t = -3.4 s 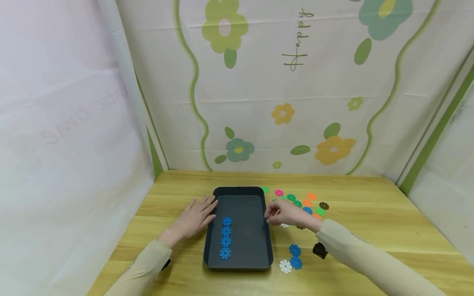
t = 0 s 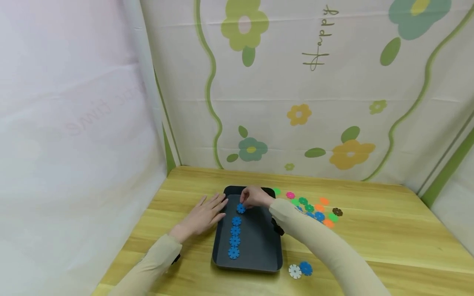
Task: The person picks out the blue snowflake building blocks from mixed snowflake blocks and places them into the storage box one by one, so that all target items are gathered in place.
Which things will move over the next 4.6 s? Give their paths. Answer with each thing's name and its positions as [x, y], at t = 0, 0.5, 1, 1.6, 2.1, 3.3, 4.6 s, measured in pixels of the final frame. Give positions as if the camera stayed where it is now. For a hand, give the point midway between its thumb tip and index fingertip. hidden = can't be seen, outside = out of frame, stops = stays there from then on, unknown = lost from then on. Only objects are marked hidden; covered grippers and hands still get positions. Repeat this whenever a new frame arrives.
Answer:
right hand: [242, 206] [241, 208] [239, 209] [239, 210] [241, 209] [294, 240] [308, 270]

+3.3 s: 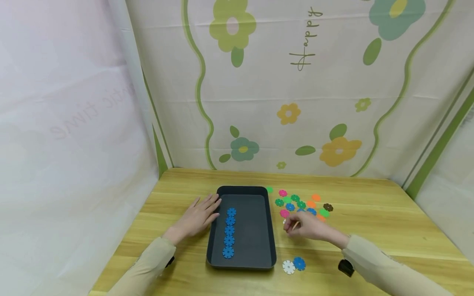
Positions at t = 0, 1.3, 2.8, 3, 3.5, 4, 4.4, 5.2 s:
blue snowflake block: [299, 263] [300, 261] [287, 236] [278, 234] [257, 238] [247, 247] [246, 249] [247, 252]
right hand: [287, 236] [301, 265] [289, 236] [281, 234] [260, 238] [249, 246] stops

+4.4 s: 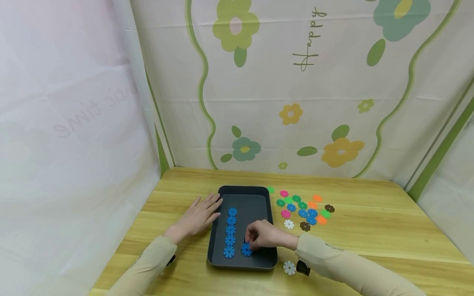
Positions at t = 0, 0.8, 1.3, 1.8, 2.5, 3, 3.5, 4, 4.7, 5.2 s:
blue snowflake block: [313, 213] [313, 213] [313, 213] [313, 213] [313, 213] [312, 213] [312, 213] [312, 213] [312, 211] [295, 209]
right hand: [248, 249] [250, 250] [258, 234] [293, 209] [318, 213] [316, 215] [317, 216] [316, 216] [316, 213] [299, 210]

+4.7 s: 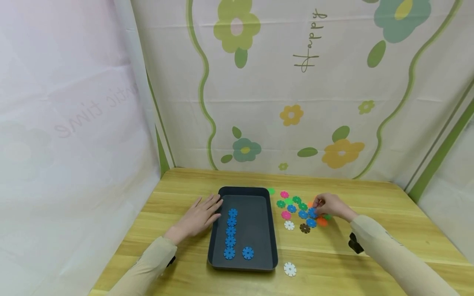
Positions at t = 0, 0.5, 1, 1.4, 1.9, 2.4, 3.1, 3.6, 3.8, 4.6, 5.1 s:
blue snowflake block: [313, 212] [296, 210] [270, 217] [254, 233] [250, 240] stops
right hand: [317, 214] [299, 211] [274, 218] [256, 232] [252, 238] [251, 239] [251, 238] [266, 219] [280, 210] [314, 225] [315, 225]

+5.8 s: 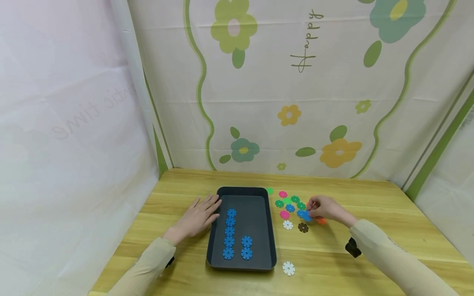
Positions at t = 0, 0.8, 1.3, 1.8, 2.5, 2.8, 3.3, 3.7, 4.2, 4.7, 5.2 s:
blue snowflake block: [307, 216] [266, 215] [251, 225] [248, 229] stops
right hand: [310, 216] [268, 215] [253, 224] [250, 228] [248, 229] [248, 229] [248, 229] [255, 219] [287, 207] [304, 215] [303, 216]

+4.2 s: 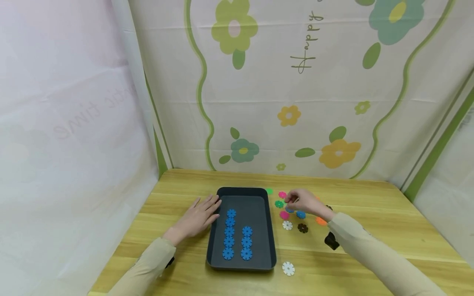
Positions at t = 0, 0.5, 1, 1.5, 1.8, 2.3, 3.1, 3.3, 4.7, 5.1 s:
blue snowflake block: [301, 215] [301, 214] [300, 214] [299, 212] [291, 207] [265, 207] [249, 219] stops
right hand: [287, 208] [304, 216] [303, 217] [303, 212] [294, 208] [268, 207] [251, 219] [250, 220] [269, 206] [286, 206]

